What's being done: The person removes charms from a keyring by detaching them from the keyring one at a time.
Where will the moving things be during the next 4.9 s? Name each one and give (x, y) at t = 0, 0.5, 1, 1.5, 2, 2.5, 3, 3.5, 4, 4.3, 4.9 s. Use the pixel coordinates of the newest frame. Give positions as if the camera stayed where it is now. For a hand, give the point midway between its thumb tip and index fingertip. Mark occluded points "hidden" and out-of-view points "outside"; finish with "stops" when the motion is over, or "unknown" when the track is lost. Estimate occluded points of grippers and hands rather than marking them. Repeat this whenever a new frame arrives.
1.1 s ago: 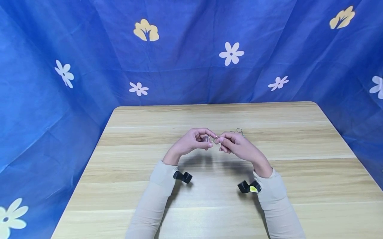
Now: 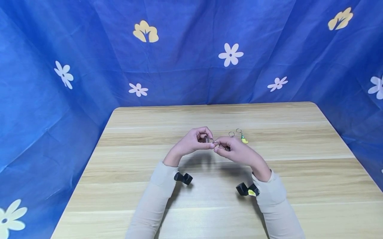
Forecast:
right hand: (204, 150) (203, 149) (207, 147) (206, 148) (204, 149) (204, 150) (208, 147) (208, 143) (207, 143) (207, 142) (206, 147)

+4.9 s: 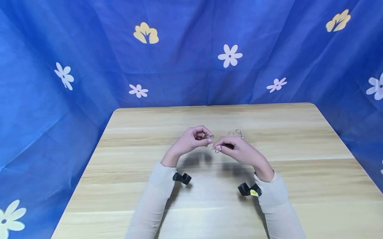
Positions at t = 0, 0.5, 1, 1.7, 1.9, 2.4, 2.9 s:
gray-blue figure charm with ring: (218, 149) (230, 147) (231, 143) (224, 145) (224, 142) stops
right hand: (207, 148) (216, 143) (219, 139) (213, 136) (212, 134) (211, 131) (210, 131)

